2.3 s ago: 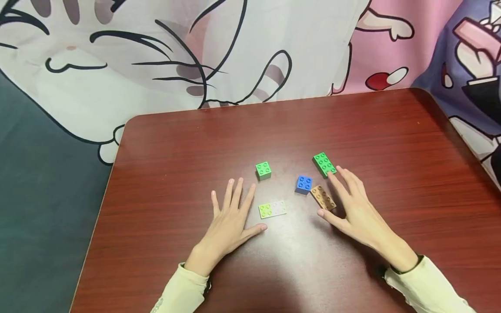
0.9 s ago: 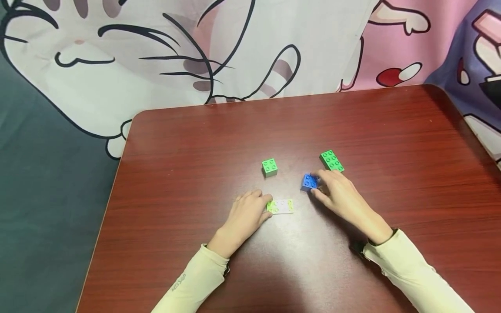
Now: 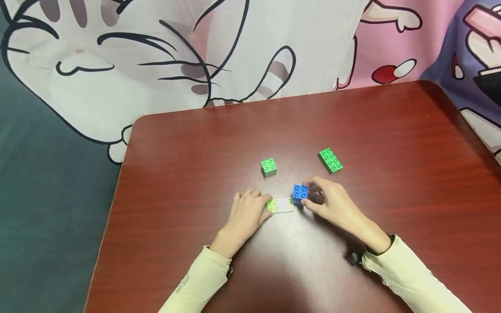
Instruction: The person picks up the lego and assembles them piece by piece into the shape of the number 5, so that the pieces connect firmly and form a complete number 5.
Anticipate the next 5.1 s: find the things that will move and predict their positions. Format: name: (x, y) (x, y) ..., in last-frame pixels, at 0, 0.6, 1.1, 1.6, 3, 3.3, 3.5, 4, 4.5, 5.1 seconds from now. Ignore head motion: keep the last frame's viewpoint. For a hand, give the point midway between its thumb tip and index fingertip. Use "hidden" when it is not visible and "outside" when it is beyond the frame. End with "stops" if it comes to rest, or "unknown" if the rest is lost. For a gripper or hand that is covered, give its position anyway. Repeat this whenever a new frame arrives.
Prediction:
blue 2x2 lego brick: (300, 194) (287, 202) stops
left hand: (272, 210) (272, 209) (271, 213) (270, 214) (282, 208) (283, 207) stops
right hand: (303, 195) (290, 202) (287, 207) (286, 210) (289, 208) (289, 208) (289, 208) (291, 208) stops

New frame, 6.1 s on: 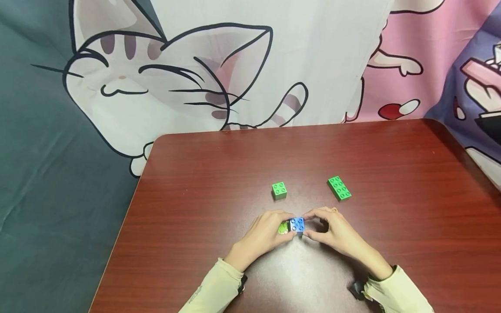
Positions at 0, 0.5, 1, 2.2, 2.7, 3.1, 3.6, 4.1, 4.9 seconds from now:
green 2x4 lego brick: (339, 189) (339, 189) (339, 187) (307, 203) (297, 217) (294, 221) (293, 224) stops
left hand: (296, 227) (295, 226) (295, 226) (290, 204) (288, 220) (284, 224) (283, 226) stops
right hand: (304, 227) (347, 194) (345, 195) (316, 208) (307, 220) (305, 225) stops

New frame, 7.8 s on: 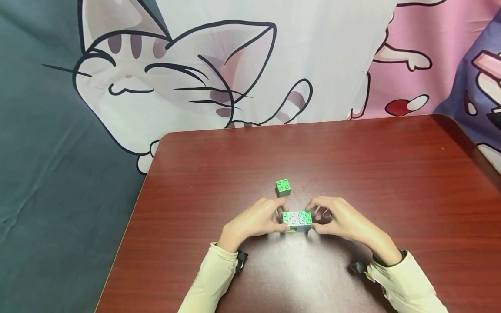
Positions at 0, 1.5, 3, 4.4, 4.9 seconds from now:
green 2x2 lego brick: (283, 187) (283, 187) (283, 190) (291, 212) (289, 212)
left hand: (288, 225) (285, 205) (280, 190) (289, 217) (287, 218)

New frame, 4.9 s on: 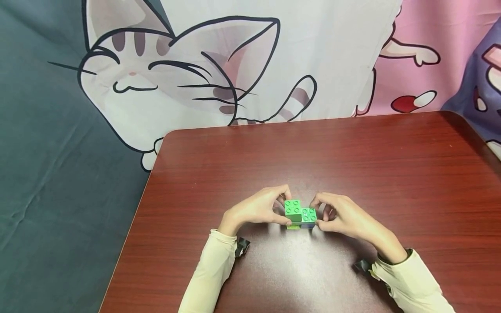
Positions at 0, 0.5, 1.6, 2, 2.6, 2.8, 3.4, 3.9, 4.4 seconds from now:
right hand: (316, 219) (315, 217) (303, 214) (304, 214) (305, 219) stops

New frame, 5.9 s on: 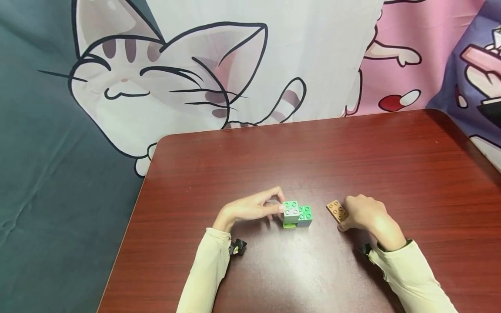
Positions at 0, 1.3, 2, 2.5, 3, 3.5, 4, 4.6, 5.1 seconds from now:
tan 2x4 lego plate: (338, 212) (299, 205) (299, 205) (299, 205) (299, 206) (299, 206) (300, 205) (300, 201) (300, 201)
left hand: (283, 209) (285, 202) (285, 205) (284, 205) (283, 205) (283, 206) (284, 206) (282, 197) (284, 214)
right hand: (345, 225) (306, 208) (306, 208) (306, 209) (306, 209) (306, 209) (309, 211) (320, 211) (312, 218)

